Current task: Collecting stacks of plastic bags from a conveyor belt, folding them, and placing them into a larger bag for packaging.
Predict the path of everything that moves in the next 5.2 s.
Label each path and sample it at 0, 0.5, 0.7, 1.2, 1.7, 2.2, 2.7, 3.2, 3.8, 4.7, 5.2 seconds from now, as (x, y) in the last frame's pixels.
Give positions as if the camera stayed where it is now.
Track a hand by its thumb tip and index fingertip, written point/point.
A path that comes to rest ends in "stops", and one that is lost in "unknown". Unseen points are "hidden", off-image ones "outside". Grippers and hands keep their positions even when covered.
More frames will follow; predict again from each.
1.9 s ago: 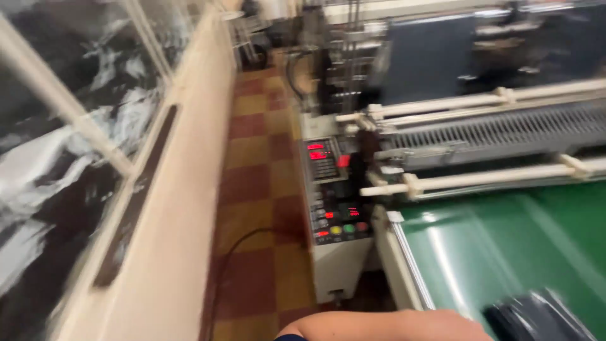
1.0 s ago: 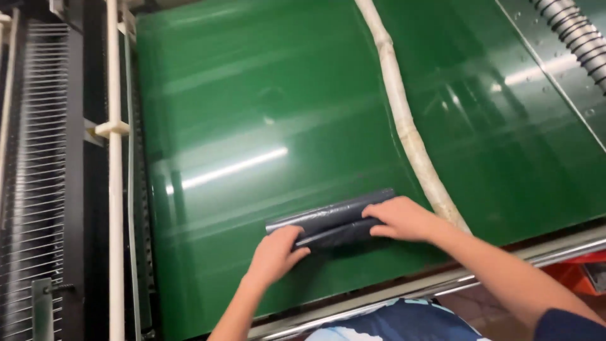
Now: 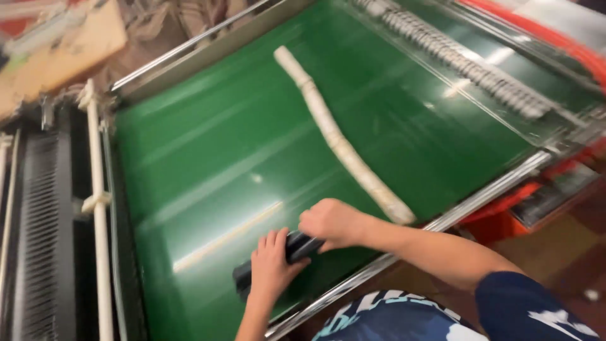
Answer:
folded stack of black plastic bags: (284, 256) (501, 324) (544, 330) outside outside outside outside outside outside (597, 90) (583, 95)
large open black packaging bag: hidden (550, 84) (550, 84) (550, 84) (550, 84) (550, 84) (550, 84) (546, 88) (536, 84) (526, 94) (538, 94)
left hand: (308, 260)/(289, 232) (440, 325)/(441, 279) outside outside outside outside outside outside outside (592, 53)/(564, 74) (573, 57)/(549, 77)
right hand: (319, 250)/(312, 229) outside/(587, 325) outside/(595, 338) outside outside outside outside/(599, 75) (559, 87)/(552, 80) (550, 75)/(540, 72) (543, 76)/(537, 75) (581, 95)/(583, 93)

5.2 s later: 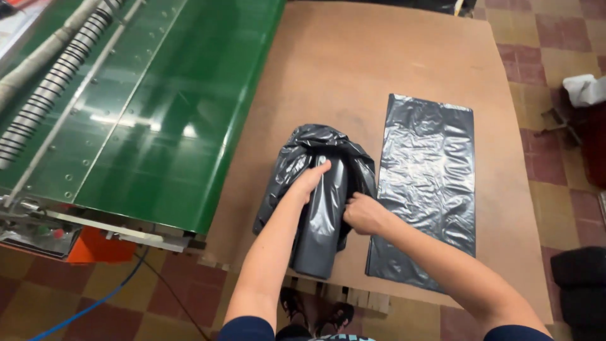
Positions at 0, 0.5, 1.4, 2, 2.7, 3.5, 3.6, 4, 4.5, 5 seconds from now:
folded stack of black plastic bags: (322, 216) (325, 205) (325, 200) (327, 183) hidden hidden hidden hidden hidden hidden
left hand: (334, 159)/(323, 170) (327, 145)/(309, 160) (335, 198)/(302, 185) (327, 196)/(308, 180) (300, 131)/(301, 128) (307, 144)/(294, 126) (307, 176)/(278, 143) (254, 204)/(254, 203) (252, 211)/(258, 211) (303, 217)/(303, 212)
right hand: (349, 220)/(354, 219) (348, 266)/(354, 252) (337, 266)/(346, 261) (330, 263)/(339, 261) (316, 192)/(311, 148) (318, 188)/(317, 164) (315, 182)/(317, 163) (278, 214)/(274, 196) (297, 222)/(297, 215) (306, 221)/(307, 219)

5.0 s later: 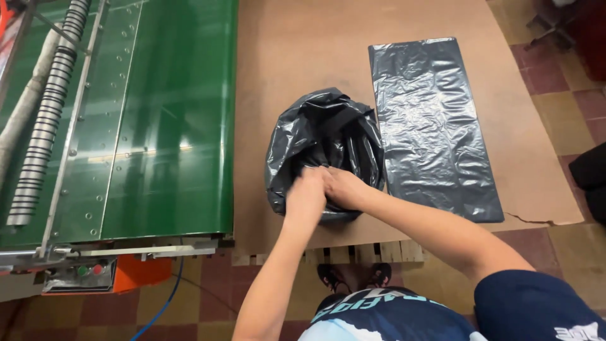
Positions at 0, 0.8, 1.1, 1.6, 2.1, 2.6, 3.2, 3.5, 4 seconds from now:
large open black packaging bag: (324, 156) (338, 156) (336, 145) (330, 144) (324, 131) (322, 137) (326, 149) (322, 144) (323, 135)
left hand: (317, 182)/(315, 178) (303, 164)/(300, 174) (318, 137)/(315, 135) (324, 151)/(317, 128) (336, 147)/(324, 123) (328, 143)/(326, 114) (322, 134)/(326, 115) (325, 141)/(329, 112) (339, 152)/(331, 122)
right hand: (321, 187)/(321, 185) (331, 173)/(323, 156) (317, 135)/(321, 123) (315, 134)/(319, 119) (300, 117)/(282, 77) (296, 92)/(286, 87) (324, 91)/(320, 86) (319, 93)/(315, 87) (319, 120)/(321, 111)

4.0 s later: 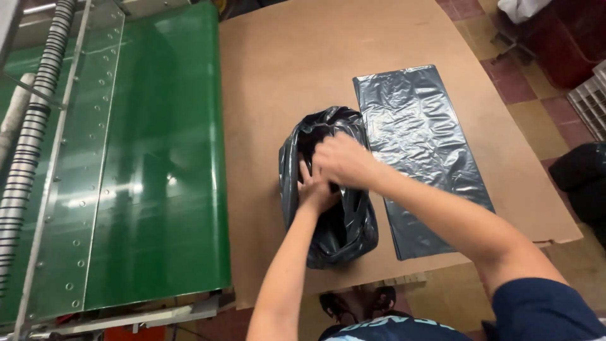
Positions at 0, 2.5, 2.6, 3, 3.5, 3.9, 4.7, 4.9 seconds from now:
large open black packaging bag: (328, 188) hidden hidden hidden hidden outside stops

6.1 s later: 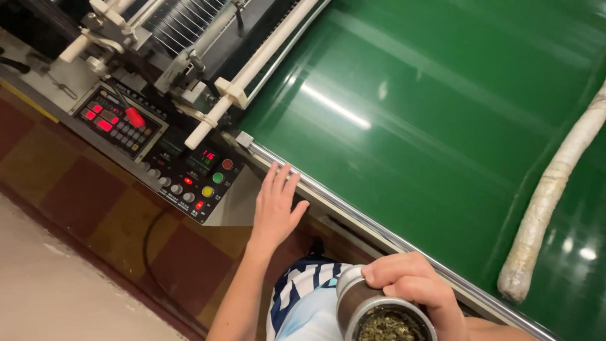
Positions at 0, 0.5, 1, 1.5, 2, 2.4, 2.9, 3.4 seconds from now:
long white wrapped stick: (559, 170) (559, 170) (559, 170) (566, 168) (532, 150) (535, 142) (543, 139) (545, 134)
mate cup with metal straw: (379, 313) (413, 292) outside outside outside outside hidden outside
left hand: (304, 201)/(297, 176) (306, 192)/(298, 172) (444, 235)/(446, 211) (548, 252)/(526, 218) (507, 218)/(491, 195) (518, 214)/(500, 195) (531, 215)/(514, 199) (533, 211)/(517, 195)
right hand: (414, 332)/(394, 294) (432, 314)/(414, 277) outside outside outside outside outside outside

